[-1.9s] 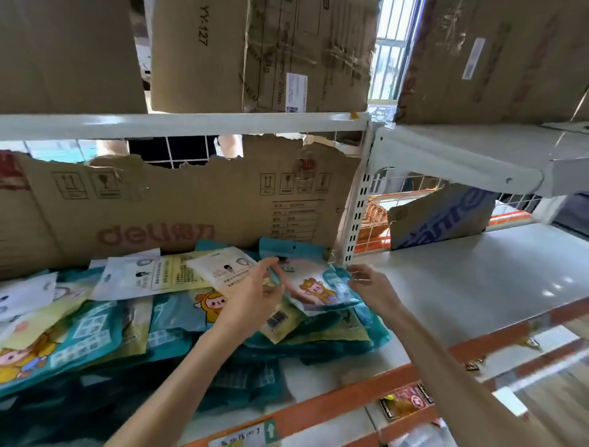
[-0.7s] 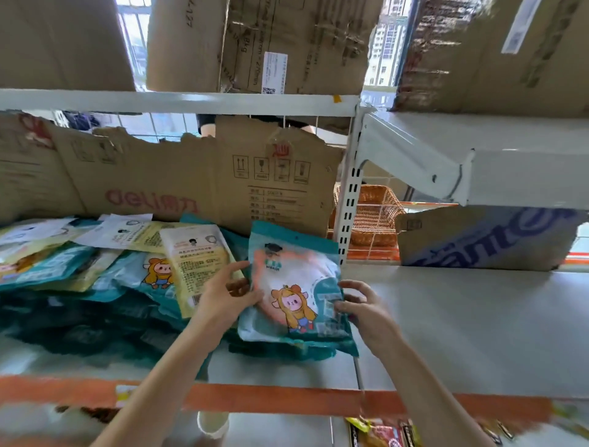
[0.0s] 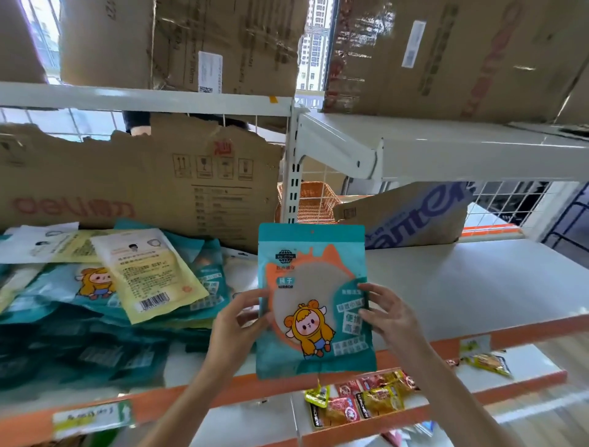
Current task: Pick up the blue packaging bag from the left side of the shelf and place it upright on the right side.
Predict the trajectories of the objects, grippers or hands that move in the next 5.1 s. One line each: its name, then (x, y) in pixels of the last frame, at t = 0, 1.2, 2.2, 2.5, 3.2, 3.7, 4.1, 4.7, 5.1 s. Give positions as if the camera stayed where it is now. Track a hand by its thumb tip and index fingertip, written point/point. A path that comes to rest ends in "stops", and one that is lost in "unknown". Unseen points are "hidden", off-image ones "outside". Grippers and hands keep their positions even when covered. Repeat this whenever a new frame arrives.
teal cartoon bag with orange-rimmed mirror: (313, 300) (343, 226) (327, 216) (326, 217) (327, 222) (329, 222) (327, 225) (326, 223) (332, 225)
left hand: (271, 315)/(273, 294) (325, 249)/(321, 226) (310, 245)/(310, 215) (309, 248)/(324, 225) (316, 251)/(327, 226) (317, 254)/(326, 227) (309, 262)/(320, 231) (312, 268)/(317, 242) (312, 265)/(315, 239)
right hand: (357, 314)/(356, 292) (378, 245)/(377, 222) (354, 233)/(356, 211) (357, 234)/(355, 211) (363, 240)/(359, 213) (359, 240)/(357, 217) (355, 237)/(354, 218) (358, 234)/(354, 215) (361, 244)/(356, 222)

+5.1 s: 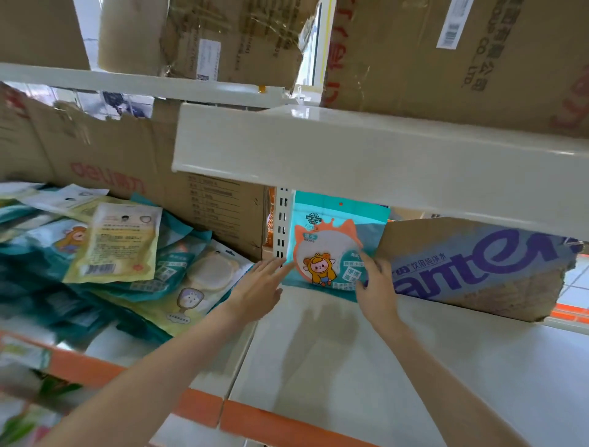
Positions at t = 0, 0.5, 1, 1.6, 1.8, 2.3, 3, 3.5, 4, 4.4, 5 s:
teal cartoon bag with orange-rimmed mirror: (170, 267) (170, 267) (155, 266) (161, 265) (198, 260) (295, 265) (332, 247) stops
yellow-white bag with barcode and text: (118, 242) (118, 242) (113, 239) (100, 235) (109, 236) (110, 241) stops
left hand: (282, 284)/(295, 255) (156, 283)/(162, 260) (95, 273)/(132, 255) (71, 260)/(114, 250) (102, 257)/(119, 248) (240, 280)/(254, 247) (287, 265)/(293, 245) (288, 262)/(293, 242) (286, 263)/(292, 242) (284, 281)/(291, 245) (216, 264)/(228, 246)
right hand: (358, 278)/(359, 249) (220, 278)/(221, 262) (161, 269)/(171, 254) (197, 268)/(204, 247) (232, 277)/(236, 252) (323, 290)/(329, 268) (361, 269)/(367, 251) (356, 267)/(363, 247) (358, 271)/(361, 250) (362, 285)/(364, 252) (293, 280)/(291, 260)

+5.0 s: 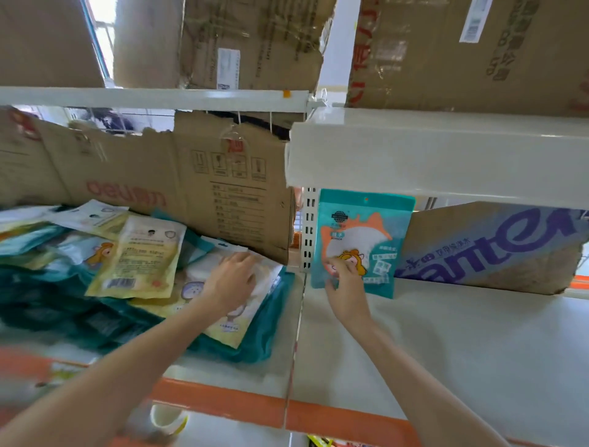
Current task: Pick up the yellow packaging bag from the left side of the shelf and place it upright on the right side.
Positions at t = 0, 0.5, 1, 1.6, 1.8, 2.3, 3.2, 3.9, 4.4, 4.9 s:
teal cartoon bag with white round mirror: (191, 245) (191, 245) (191, 245) (191, 245) (191, 245) (167, 257) (186, 273) (238, 264) (337, 262) (359, 238)
yellow-white bag with barcode and text: (141, 257) (141, 257) (147, 258) (131, 254) (129, 254) (120, 245) stops
left hand: (252, 270)/(261, 251) (114, 269)/(116, 248) (130, 303)/(147, 274) (75, 269)/(99, 268) (98, 273)/(96, 274) (99, 271)/(127, 257) (142, 276)/(160, 263) (194, 275)/(204, 249) (298, 282)/(304, 251) (325, 252)/(331, 228)
right hand: (329, 279)/(324, 259) (214, 267)/(209, 252) (185, 270)/(185, 255) (167, 267)/(164, 253) (161, 266)/(161, 251) (165, 262)/(165, 249) (200, 278)/(206, 265) (272, 278)/(268, 258) (367, 280)/(369, 259) (387, 258)/(395, 236)

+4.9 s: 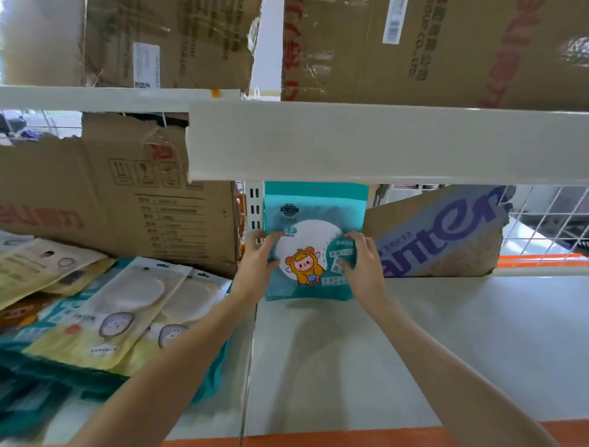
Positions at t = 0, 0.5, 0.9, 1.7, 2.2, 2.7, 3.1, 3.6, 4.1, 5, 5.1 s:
teal cartoon bag with white round mirror: (311, 241) (311, 248) (309, 249) (312, 254) stops
yellow-white bag with pink hand mirror: (115, 312) (115, 312) (115, 312) (115, 312) (98, 315) (81, 326) (126, 324) (362, 357) outside outside outside
left hand: (277, 260)/(282, 234) (274, 267)/(278, 240) (267, 272)/(275, 243) (151, 283)/(158, 263) (89, 315)/(93, 286) (91, 322)/(104, 305) (133, 323)/(132, 308) (331, 336)/(330, 327) outside outside outside
right hand: (340, 259)/(346, 236) (339, 266)/(343, 240) (339, 274)/(344, 244) (246, 292)/(243, 277) (154, 309)/(157, 290) (139, 314)/(142, 293) (181, 321)/(182, 291) (379, 345)/(381, 315) outside outside outside

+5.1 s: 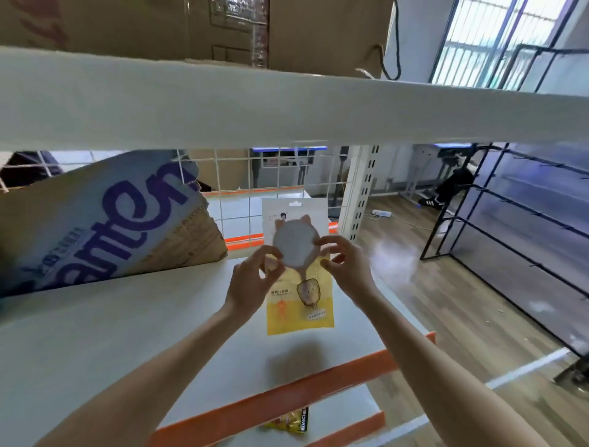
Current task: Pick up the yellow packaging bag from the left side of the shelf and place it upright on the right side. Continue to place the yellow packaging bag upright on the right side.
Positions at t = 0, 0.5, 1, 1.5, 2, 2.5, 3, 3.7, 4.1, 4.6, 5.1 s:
yellow-white bag with pink hand mirror: (297, 265) (302, 216) (300, 211) (299, 210) (300, 204) stops
left hand: (285, 267)/(280, 257) (277, 234)/(290, 213) (276, 225)/(286, 206) (279, 230)/(285, 206) (270, 260)/(270, 236) (201, 318)/(194, 288) outside outside outside outside outside
right hand: (322, 262)/(315, 243) (327, 224)/(319, 205) (323, 223)/(314, 198) (319, 229)/(315, 198) (317, 245)/(306, 221) (242, 305)/(232, 273) (97, 432)/(75, 383) outside outside outside outside

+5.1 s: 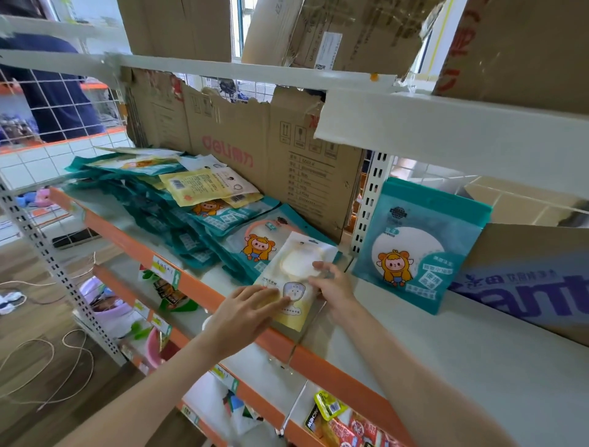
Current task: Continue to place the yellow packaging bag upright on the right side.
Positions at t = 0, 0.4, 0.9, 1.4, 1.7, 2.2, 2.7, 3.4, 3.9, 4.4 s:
yellow-white bag with yellow hand mirror: (294, 279) (344, 293) (523, 374) outside outside outside outside outside outside outside
left hand: (277, 314)/(289, 299) (320, 297)/(320, 266) (540, 384)/(552, 360) outside outside outside outside outside outside outside
right hand: (307, 278)/(311, 264) (366, 297)/(366, 277) outside outside outside outside outside outside outside outside

